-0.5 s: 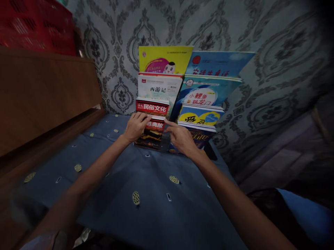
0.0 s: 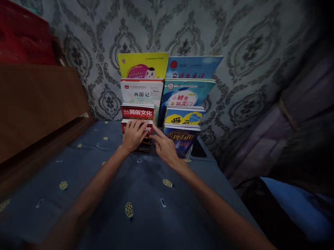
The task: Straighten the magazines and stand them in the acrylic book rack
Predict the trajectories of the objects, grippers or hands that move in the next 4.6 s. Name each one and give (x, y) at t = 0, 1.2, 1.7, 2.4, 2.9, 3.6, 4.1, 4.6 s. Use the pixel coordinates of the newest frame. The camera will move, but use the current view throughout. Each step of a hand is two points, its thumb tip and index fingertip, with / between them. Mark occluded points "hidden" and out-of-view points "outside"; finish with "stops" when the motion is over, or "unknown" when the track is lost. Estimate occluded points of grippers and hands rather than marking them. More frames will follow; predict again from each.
left hand: (148, 131)/(149, 122) (146, 129)/(150, 122) (144, 111)/(147, 103) (147, 68)/(148, 51) stops
right hand: (157, 142)/(147, 138) (176, 138)/(167, 132) (178, 128)/(169, 125) (195, 65)/(192, 53) (198, 65)/(191, 58) (201, 64)/(194, 55) (211, 157)/(202, 146) outside/(328, 215)

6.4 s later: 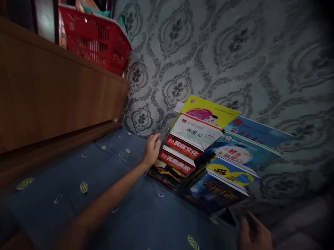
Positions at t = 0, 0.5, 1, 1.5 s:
left hand: (159, 140)/(162, 134) (169, 143)/(169, 134) stops
right hand: (240, 214)/(240, 207) (197, 159)/(205, 155) (191, 151)/(189, 150) unknown

